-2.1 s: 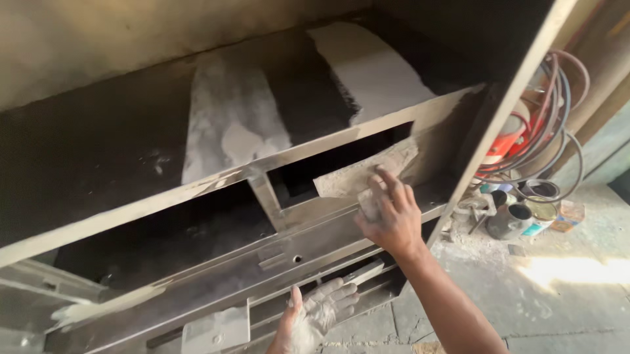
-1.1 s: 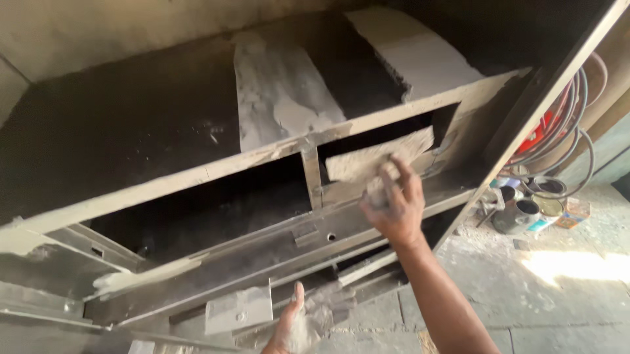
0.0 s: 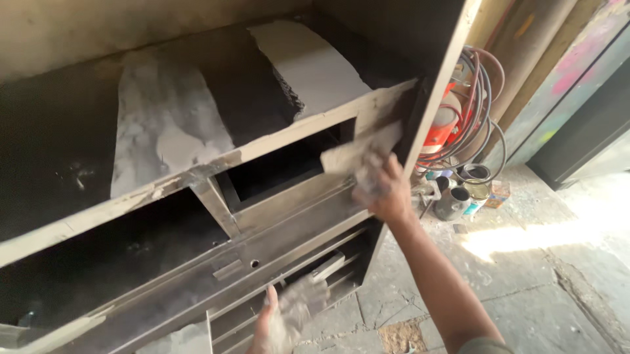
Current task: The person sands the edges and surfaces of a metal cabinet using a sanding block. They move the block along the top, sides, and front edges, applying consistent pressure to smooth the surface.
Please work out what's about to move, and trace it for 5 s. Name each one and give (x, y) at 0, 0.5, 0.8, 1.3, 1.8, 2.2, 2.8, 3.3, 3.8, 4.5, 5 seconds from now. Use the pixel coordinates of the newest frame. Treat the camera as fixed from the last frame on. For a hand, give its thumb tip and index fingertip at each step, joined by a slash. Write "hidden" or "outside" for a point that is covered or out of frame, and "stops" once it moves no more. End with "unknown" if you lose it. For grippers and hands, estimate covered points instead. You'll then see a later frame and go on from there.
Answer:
wide putty scraper: (365, 159) (337, 310) (325, 275) (309, 283) (242, 161) (388, 79) (406, 259) (368, 102) (272, 14) (347, 80) (444, 248)
left hand: (268, 284)/(314, 274) (307, 261)/(348, 242) (258, 251)/(318, 231) (52, 307)/(130, 239) (217, 307)/(271, 291) (230, 292)/(282, 276) (310, 218)/(359, 196) (233, 263)/(281, 238) (205, 229)/(253, 214) (234, 239)/(283, 217) (358, 240)/(396, 234)
right hand: (356, 188)/(364, 157) outside/(337, 331) (353, 317)/(335, 274) (343, 301)/(311, 273) (258, 190)/(254, 151) (393, 93)/(393, 81) (418, 277)/(403, 259) (400, 140)/(389, 108) (270, 26)/(265, 19) (369, 77)/(360, 63) (462, 258)/(446, 233)

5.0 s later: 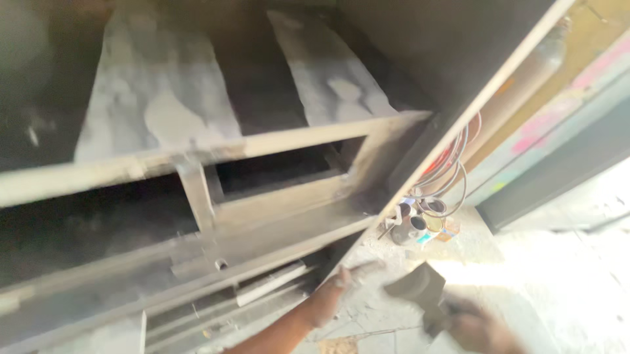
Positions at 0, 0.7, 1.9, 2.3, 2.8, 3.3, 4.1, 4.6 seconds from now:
wide putty scraper: (421, 290) (434, 244) (313, 28) (422, 158) (366, 334) (273, 349) (248, 177) (194, 195)
left hand: (344, 270)/(378, 268) (375, 236)/(425, 228) (291, 224)/(324, 233) (296, 231)/(333, 236) (281, 315)/(298, 262) outside/(162, 301) outside outside
right hand: (438, 305)/(425, 275) (441, 229)/(435, 214) (310, 37)/(318, 37) (422, 165)/(430, 172) outside/(373, 339) outside/(284, 342) (231, 234)/(244, 198) (189, 234)/(194, 200)

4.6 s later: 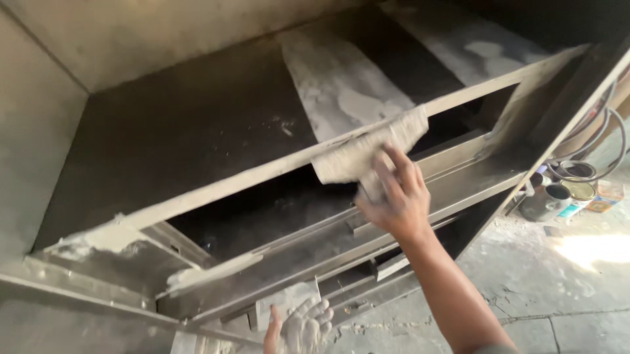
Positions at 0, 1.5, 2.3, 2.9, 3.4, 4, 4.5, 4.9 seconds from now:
wide putty scraper: (372, 155) (361, 193) (400, 152) (547, 124) (340, 141) (369, 310) (388, 147) (403, 130)
left hand: (270, 303)/(320, 295) (274, 293)/(323, 290) (247, 237)/(289, 202) (245, 235)/(285, 202) (227, 280)/(260, 229) (300, 304)/(297, 240) (286, 297)/(323, 252) (288, 298)/(328, 258)
right hand: (368, 188)/(377, 157) (357, 229)/(363, 198) (388, 184)/(394, 152) (536, 158)/(530, 123) (369, 143)/(329, 154) (403, 326)/(379, 319) (425, 168)/(401, 160) (428, 154)/(397, 146)

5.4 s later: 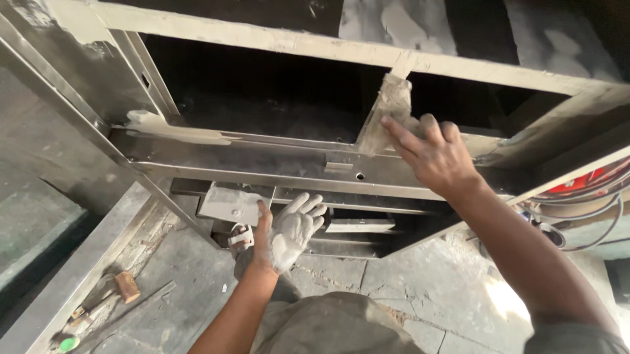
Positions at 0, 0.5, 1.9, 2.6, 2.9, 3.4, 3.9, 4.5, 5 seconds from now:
wide putty scraper: (390, 118) (403, 128) (425, 120) (449, 130) (445, 83) (324, 230) (332, 256) (418, 133) (369, 135)
left hand: (256, 204)/(308, 197) (266, 207)/(318, 203) (289, 211)/(334, 215) (299, 209)/(345, 212) (299, 203)/(348, 205) (237, 209)/(269, 182) (311, 203)/(343, 178) (254, 230)/(304, 205) (298, 253)/(332, 217)
right hand: (429, 154)/(394, 134) (419, 158)/(392, 144) (432, 164)/(415, 139) (447, 180)/(446, 132) (452, 131)/(431, 96) (341, 285)/(331, 224) (351, 295)/(332, 277) (463, 162)/(434, 140) (416, 137)/(400, 139)

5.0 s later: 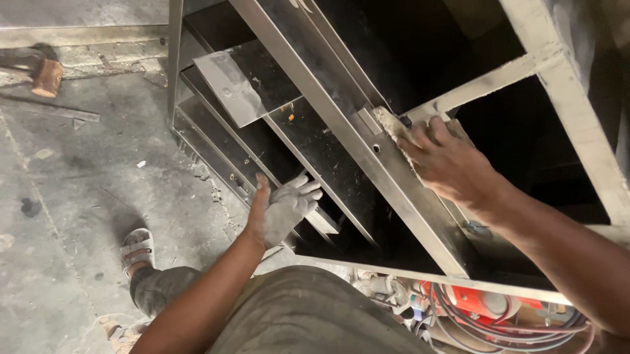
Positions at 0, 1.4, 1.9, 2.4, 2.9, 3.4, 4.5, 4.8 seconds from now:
wide putty scraper: (408, 136) (477, 161) (479, 209) (306, 232) (370, 204) (340, 210) (402, 120) (434, 86)
left hand: (257, 176)/(309, 178) (270, 166)/(315, 177) (294, 169)/(330, 169) (327, 182)/(346, 182) (332, 177)/(388, 181) (274, 178)/(296, 115) (166, 212)/(201, 181) (189, 199)/(221, 171)
right hand: (444, 170)/(430, 161) (481, 169)/(453, 166) (458, 254)/(455, 219) (326, 262)/(305, 219) (376, 241)/(381, 208) (333, 248)/(322, 223) (417, 136)/(392, 119) (461, 143)/(452, 126)

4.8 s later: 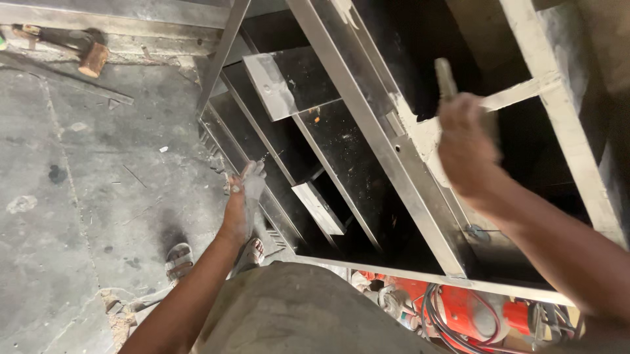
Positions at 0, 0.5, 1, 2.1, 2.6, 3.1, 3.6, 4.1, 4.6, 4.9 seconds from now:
wide putty scraper: (453, 98) (451, 194) (498, 177) (350, 281) (362, 267) (375, 286) (491, 224) (459, 200) (502, 243) (469, 224)
left hand: (231, 170)/(256, 153) (263, 167)/(288, 160) (281, 175)/(301, 174) (339, 156)/(368, 161) (383, 193)/(411, 181) (372, 246)/(365, 198) (270, 236)/(290, 218) (277, 243)/(302, 226) (317, 235)/(341, 229) (312, 236)/(335, 230)
right hand: (472, 149)/(465, 134) (458, 216)/(440, 193) (530, 208)/(494, 188) (375, 300)/(372, 262) (375, 278)/(375, 262) (396, 311)/(367, 293) (520, 262)/(489, 236) (466, 221)/(451, 205) (505, 258)/(480, 231) (481, 251)/(461, 231)

